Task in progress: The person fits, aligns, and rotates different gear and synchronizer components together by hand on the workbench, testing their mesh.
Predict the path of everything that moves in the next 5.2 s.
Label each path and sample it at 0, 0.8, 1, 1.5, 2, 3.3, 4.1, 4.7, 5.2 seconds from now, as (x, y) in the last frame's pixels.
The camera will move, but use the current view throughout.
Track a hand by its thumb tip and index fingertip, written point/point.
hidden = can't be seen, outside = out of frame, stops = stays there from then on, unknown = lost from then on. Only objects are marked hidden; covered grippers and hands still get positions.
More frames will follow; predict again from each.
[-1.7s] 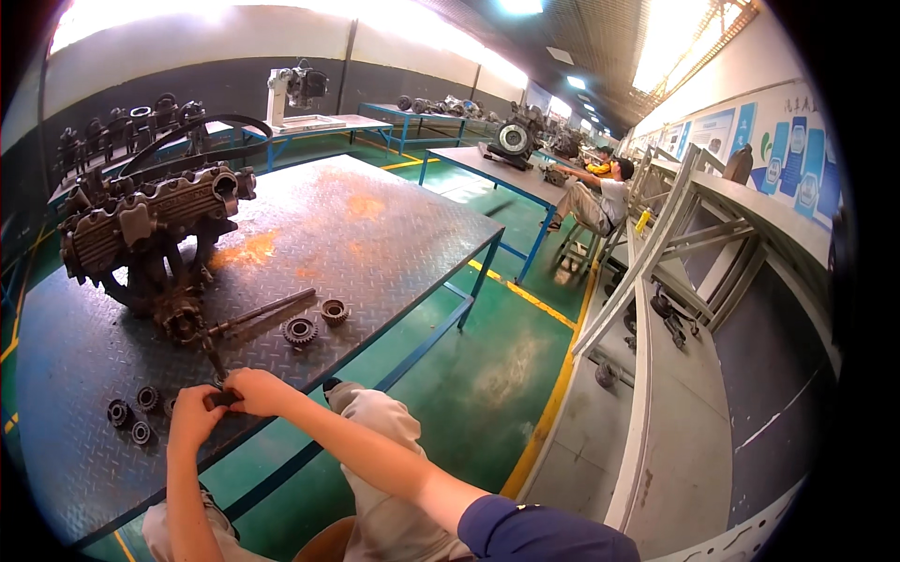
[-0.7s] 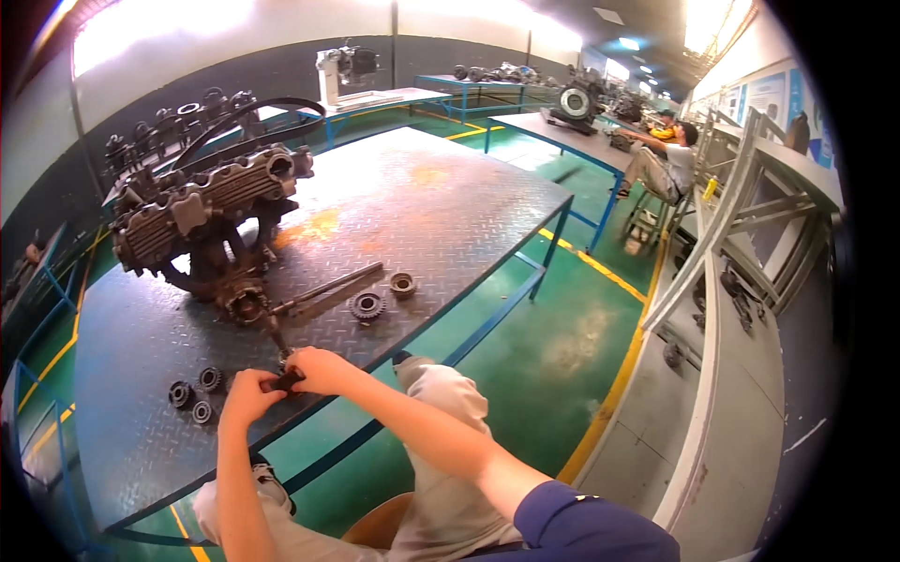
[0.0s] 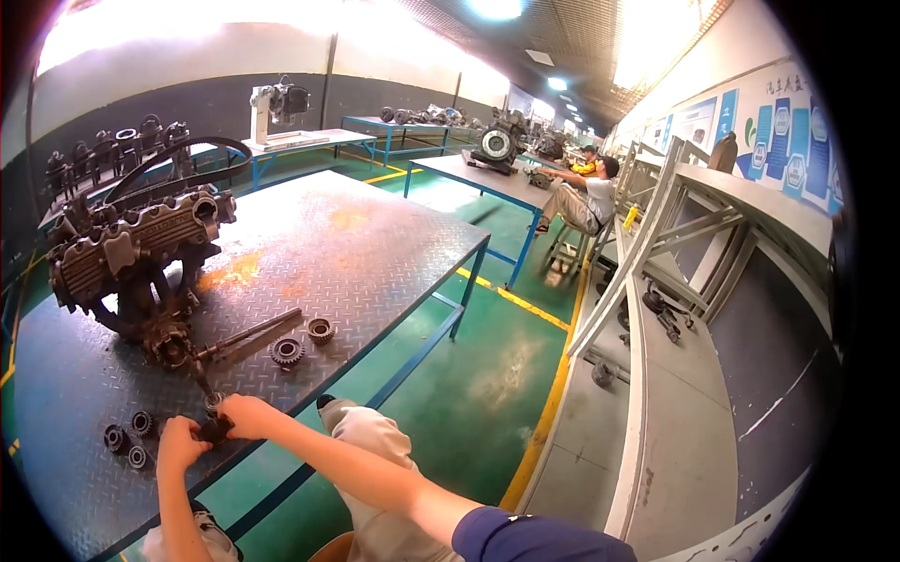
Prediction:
dark metal gear with hub: (212, 429) (209, 426) (209, 427) (212, 426) (216, 425) (238, 417) (241, 412) (243, 414) (233, 419)
left hand: (209, 448)/(196, 434) (206, 443)/(196, 431) (207, 443)/(197, 431) (209, 443)/(202, 431) (216, 439)/(205, 424) (230, 433)/(221, 418) (239, 428)/(232, 417) (241, 429)/(232, 419) (229, 435)/(220, 424)
right hand: (228, 436)/(224, 422) (227, 434)/(222, 421) (220, 433)/(214, 418) (226, 433)/(221, 418) (233, 432)/(230, 419) (253, 426)/(250, 412) (257, 420)/(254, 406) (260, 421)/(256, 409) (243, 425)/(241, 408)

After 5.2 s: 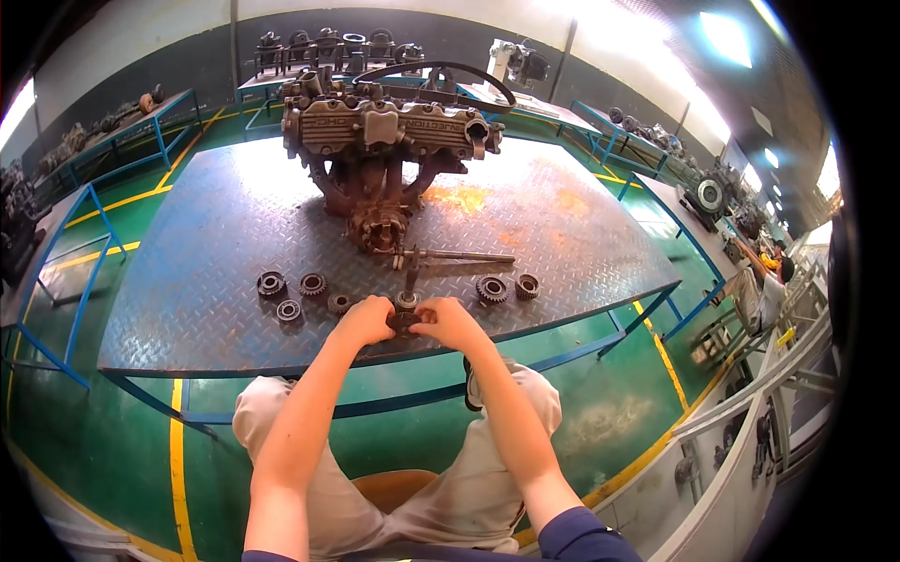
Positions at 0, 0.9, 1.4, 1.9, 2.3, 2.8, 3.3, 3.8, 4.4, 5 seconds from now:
left hand: (391, 334)/(387, 320) (403, 336)/(399, 321) (399, 330)/(398, 317) (385, 332)/(385, 318) (384, 334)/(378, 318) (403, 333)/(398, 319) (411, 326)/(408, 315) (394, 333)/(393, 321) (396, 334)/(391, 321) (409, 338)/(403, 322)

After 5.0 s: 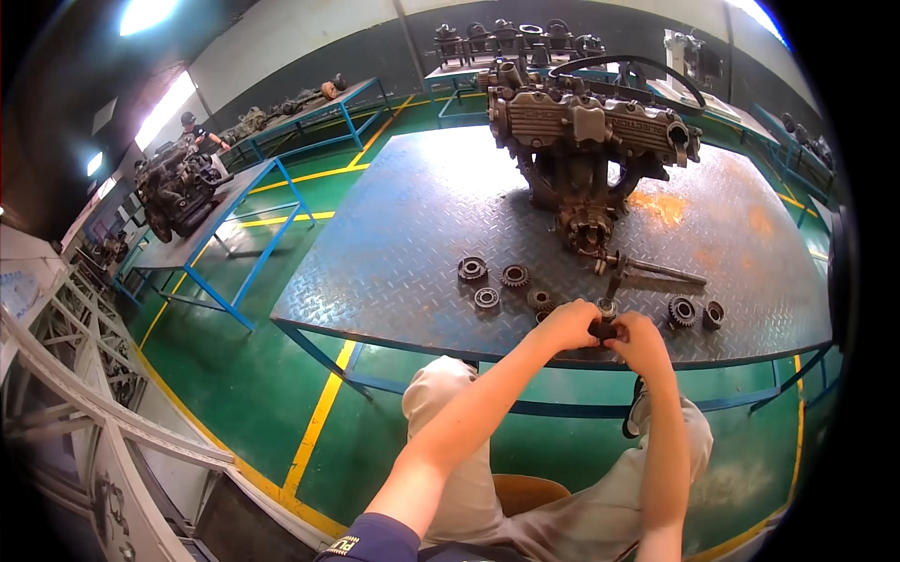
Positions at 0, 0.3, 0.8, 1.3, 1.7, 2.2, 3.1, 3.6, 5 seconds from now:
dark metal gear with hub: (603, 329) (594, 325) (588, 330) (586, 320) (586, 327) (594, 322) (600, 325) (593, 327) (599, 333)
left hand: (595, 347)/(593, 329) (582, 342)/(580, 324) (572, 336)/(571, 320) (576, 330)/(575, 317) (568, 337)/(569, 320) (583, 331)/(589, 316) (592, 341)/(594, 323) (576, 339)/(576, 324) (581, 345)/(580, 331)
right hand: (611, 346)/(616, 331) (593, 339)/(594, 322) (599, 346)/(607, 335) (587, 335)/(590, 315) (595, 343)/(601, 328) (593, 337)/(597, 321) (600, 339)/(602, 321) (602, 344)/(607, 327) (607, 347)/(613, 325)

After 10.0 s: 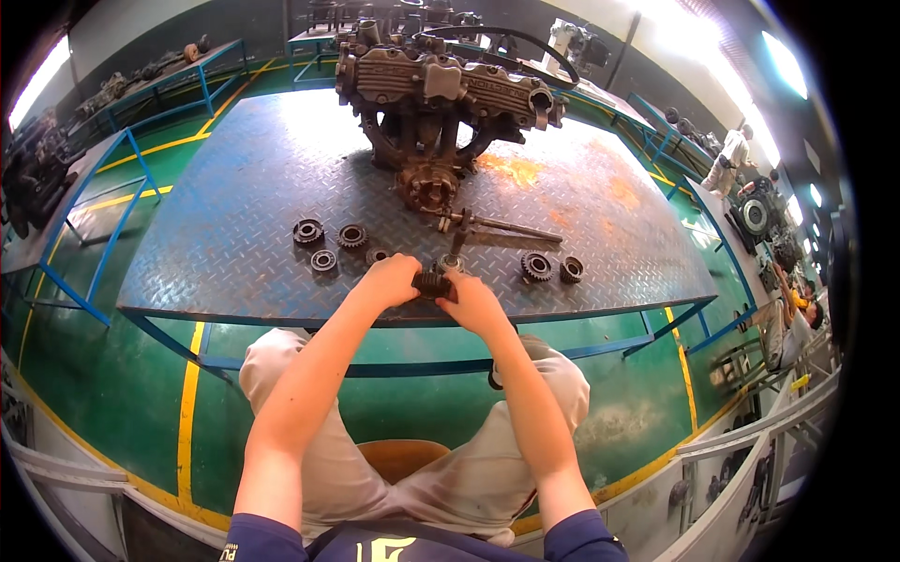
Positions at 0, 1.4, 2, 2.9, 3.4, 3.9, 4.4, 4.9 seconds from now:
left hand: (416, 294)/(415, 278) (434, 290)/(437, 273) (433, 300)/(432, 284) (434, 298)/(432, 282) (437, 297)/(438, 281) (425, 298)/(428, 281) (435, 293)/(433, 279) (433, 302)/(433, 283)
right hand: (442, 303)/(447, 288) (459, 297)/(461, 283) (450, 296)/(449, 276) (454, 301)/(458, 283) (451, 297)/(453, 278) (453, 301)/(458, 283) (446, 294)/(450, 276) (460, 299)/(465, 283)

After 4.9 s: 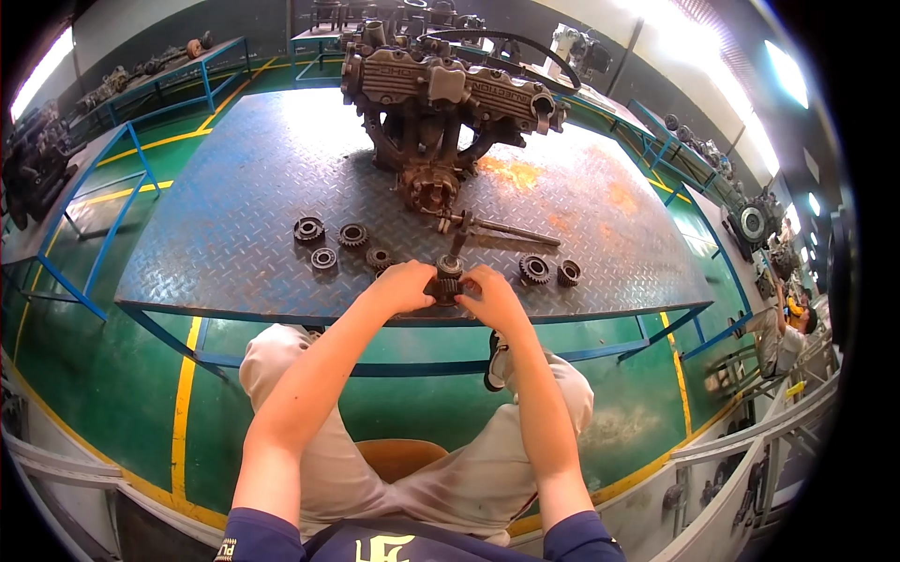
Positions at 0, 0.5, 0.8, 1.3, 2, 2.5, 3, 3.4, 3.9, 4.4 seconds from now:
right hand: (459, 299)/(464, 284) (446, 298)/(448, 276) (451, 306)/(454, 288) (444, 292)/(446, 273) (448, 294)/(452, 278) (448, 303)/(453, 290) (442, 295)/(443, 276) (448, 305)/(452, 291) (444, 292)/(446, 274) (454, 304)/(459, 291)

